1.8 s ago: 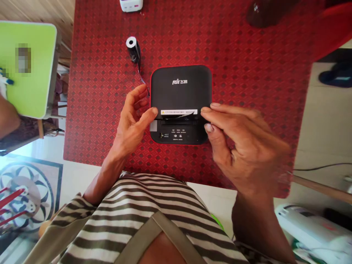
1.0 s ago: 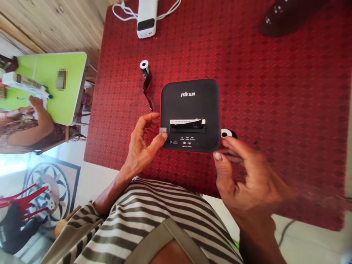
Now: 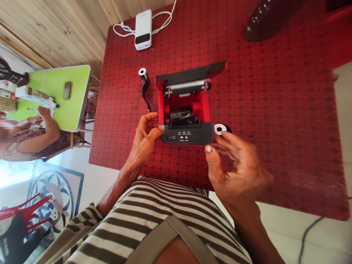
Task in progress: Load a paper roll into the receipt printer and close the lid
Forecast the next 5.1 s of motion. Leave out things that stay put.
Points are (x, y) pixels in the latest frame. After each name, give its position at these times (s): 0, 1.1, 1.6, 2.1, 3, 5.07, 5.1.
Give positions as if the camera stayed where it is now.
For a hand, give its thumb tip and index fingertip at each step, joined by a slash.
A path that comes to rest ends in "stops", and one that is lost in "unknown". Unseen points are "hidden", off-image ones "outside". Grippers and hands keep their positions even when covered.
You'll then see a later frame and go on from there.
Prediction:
black paper roll with white end: (180, 116) (181, 106) (200, 102) (241, 80) (220, 91) stops
black paper roll with white end: (221, 130) (221, 130) (221, 130) (221, 130) (219, 127) (171, 107) (171, 107)
right hand: (207, 145)/(216, 130) (179, 111)/(174, 113) (203, 108)/(195, 98) (224, 88)/(235, 81) (217, 134)/(207, 127) (187, 120)/(177, 127) (187, 120)/(177, 128)

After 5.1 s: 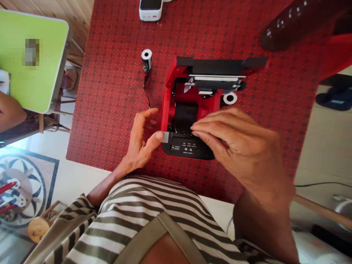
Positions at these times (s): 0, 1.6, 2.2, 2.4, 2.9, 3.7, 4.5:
black and red receipt printer: hidden (196, 113) (196, 120) (195, 121) (195, 120) (194, 119) (192, 121)

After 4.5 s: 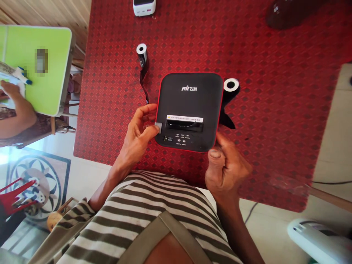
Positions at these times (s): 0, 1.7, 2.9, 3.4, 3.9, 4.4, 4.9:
black and red receipt printer: (189, 112) hidden (188, 103) (189, 102) (189, 102) stops
black paper roll with white end: (230, 88) (230, 88) (230, 88) (229, 86) (302, 82) (188, 107) (183, 105)
black paper roll with white end: hidden (220, 105) (218, 140) stops
right hand: (210, 151)/(204, 128) (205, 116)/(196, 104) (230, 152)/(230, 141) (213, 99)/(218, 81) outside/(269, 85) (190, 116)/(188, 105) (183, 105)/(176, 104)

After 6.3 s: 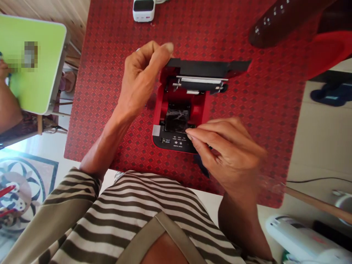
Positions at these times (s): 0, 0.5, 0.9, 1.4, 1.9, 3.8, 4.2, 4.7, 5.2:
black paper roll with white end: (178, 115) hidden hidden hidden hidden (174, 114) (173, 110) (205, 107) (215, 108)
left hand: (174, 39)/(159, 70) (164, 106)/(153, 83) (165, 116)/(157, 89) (166, 122)/(157, 91) (162, 120)/(158, 97) (155, 135)/(154, 110) (157, 134)/(155, 110) (156, 133)/(155, 110) (153, 131)/(154, 109)
right hand: (192, 132)/(178, 138) (195, 138)/(180, 137) (195, 140)/(177, 136) (201, 138)/(207, 111) (194, 143)/(206, 114) (178, 112)/(170, 111) (171, 108)/(168, 110) (200, 117)/(198, 102) unknown

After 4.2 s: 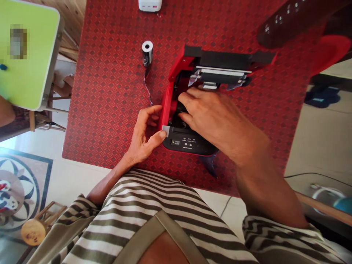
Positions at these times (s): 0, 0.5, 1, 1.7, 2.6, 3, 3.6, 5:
black paper roll with white end: (182, 110) (230, 110) (231, 110) (231, 109) (228, 111) stops
black paper roll with white end: (221, 144) (221, 144) (221, 144) (221, 144) (220, 142) (234, 132) (183, 111) (190, 113)
right hand: (178, 107)/(174, 109) (214, 119)/(214, 103) unknown

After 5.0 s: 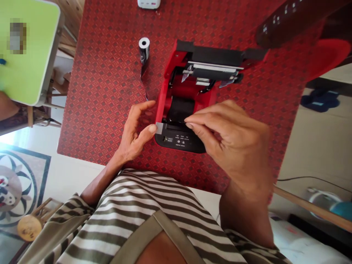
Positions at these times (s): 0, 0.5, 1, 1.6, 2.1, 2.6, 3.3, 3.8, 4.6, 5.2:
black and red receipt printer: (188, 103) (191, 102) (193, 109) (192, 110) (191, 112) (190, 112) (189, 112) (187, 104) (189, 102) (189, 101)
black paper roll with white end: (181, 109) (183, 112) hidden hidden hidden hidden (181, 112) (179, 110) (272, 136) (208, 138)
left hand: (154, 127)/(156, 105) (164, 64)/(180, 53) (173, 112)/(169, 89) (169, 114)/(166, 84) (167, 112)/(160, 94) (161, 127)/(160, 104) (162, 125)/(160, 106) (158, 129)/(157, 107) (155, 129)/(155, 104) (153, 133)/(157, 105)
right hand: (187, 121)/(176, 128) (189, 138)/(171, 134) (186, 139)/(170, 135) (195, 134)/(196, 118) (197, 141)/(211, 120) (202, 144)/(208, 130) (206, 143)/(214, 123) (183, 107)/(175, 109) (181, 123)/(185, 107) (196, 145)/(200, 127)

